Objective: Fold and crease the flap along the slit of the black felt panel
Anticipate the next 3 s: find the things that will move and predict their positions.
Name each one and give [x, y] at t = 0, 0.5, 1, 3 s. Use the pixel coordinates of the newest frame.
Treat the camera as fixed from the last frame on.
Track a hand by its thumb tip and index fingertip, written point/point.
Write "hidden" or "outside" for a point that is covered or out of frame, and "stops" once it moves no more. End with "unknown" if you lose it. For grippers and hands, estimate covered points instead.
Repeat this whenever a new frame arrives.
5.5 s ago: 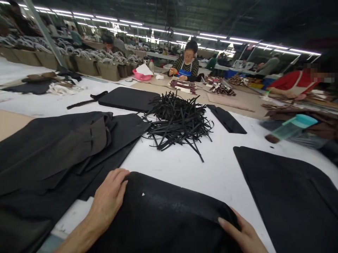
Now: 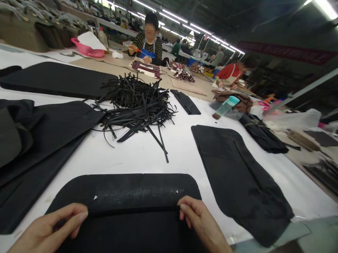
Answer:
thin black strip: [132, 210] [136, 199] [134, 200] [141, 198]
right hand: [181, 205]/[180, 215] [182, 195]/[182, 205] [180, 195]/[182, 204] [178, 195]/[183, 204]

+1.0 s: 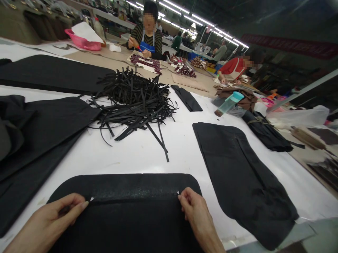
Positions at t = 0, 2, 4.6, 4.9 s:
thin black strip: [134, 201] [141, 199] [136, 200] hidden
right hand: [181, 196]/[184, 205] [179, 196]/[184, 206] [190, 213]/[180, 203] [159, 226]/[155, 218]

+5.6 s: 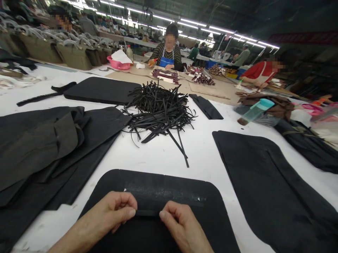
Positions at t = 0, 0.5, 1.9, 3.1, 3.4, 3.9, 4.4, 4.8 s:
thin black strip: [148, 213] [162, 196] [162, 190] [158, 189] [160, 189] hidden hidden hidden
left hand: [138, 210]/[134, 216] [123, 188]/[119, 196] [124, 181]/[121, 189] unknown
right hand: [161, 212]/[166, 227] [200, 199]/[207, 215] [198, 191]/[205, 202] [202, 194]/[205, 198] [204, 194]/[203, 196] [174, 203]/[165, 190] [170, 201]/[165, 188] [189, 204]/[183, 190]

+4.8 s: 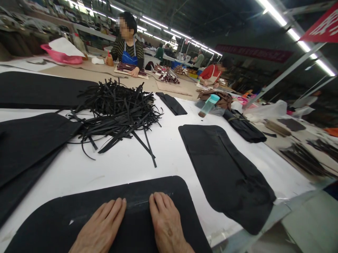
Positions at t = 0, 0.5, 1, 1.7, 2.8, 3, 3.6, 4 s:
black felt panel with slit: [127, 225] [127, 225] [127, 225] [127, 225] [114, 235] [114, 241] [109, 245] [109, 245]
left hand: [101, 228]/[125, 206] [93, 227]/[113, 206] outside/[62, 221] [97, 226]/[121, 206] outside/[130, 232] outside/[130, 233] outside/[126, 237] [144, 210]/[154, 207]
right hand: [156, 207]/[149, 194] [174, 205]/[160, 195] unknown

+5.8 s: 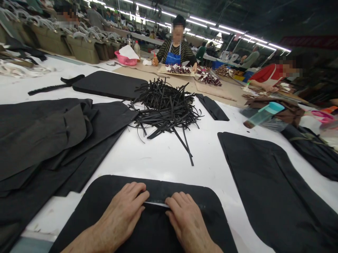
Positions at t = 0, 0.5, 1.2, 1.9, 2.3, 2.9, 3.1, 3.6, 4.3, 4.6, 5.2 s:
black felt panel with slit: [151, 222] [152, 220] [152, 217] [154, 214] [155, 215] [156, 215] [155, 212] [153, 210] [153, 213] [156, 217] [159, 215]
left hand: [137, 203]/[150, 197] [141, 198]/[154, 192] [147, 194]/[151, 200] [144, 199]/[153, 199] [143, 201]/[156, 197] [131, 199]/[146, 199] [123, 199]/[144, 200] unknown
right hand: [170, 211]/[165, 210] [175, 203]/[167, 207] [165, 199]/[160, 201] [166, 202]/[159, 196] [165, 202]/[160, 199] [183, 208]/[175, 200] [194, 210]/[184, 201] [213, 213]/[201, 207] [217, 217]/[198, 202] [214, 212]/[207, 200] [173, 207]/[163, 198]

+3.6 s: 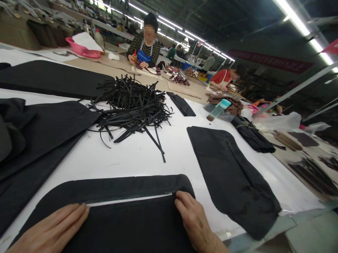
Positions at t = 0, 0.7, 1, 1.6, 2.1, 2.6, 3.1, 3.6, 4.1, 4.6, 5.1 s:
black felt panel with slit: [121, 221] [121, 226] [122, 230] [128, 226] [125, 226] [116, 229] [120, 221] stops
right hand: [181, 204]/[172, 201] [186, 206]/[170, 197] [182, 203]/[176, 193] [143, 211]/[132, 206] [149, 210]/[139, 205] [152, 209]/[140, 208] [105, 202]/[97, 205] [102, 199]/[100, 203] [133, 193]/[129, 198] [139, 190]/[135, 197] [140, 188]/[136, 193]

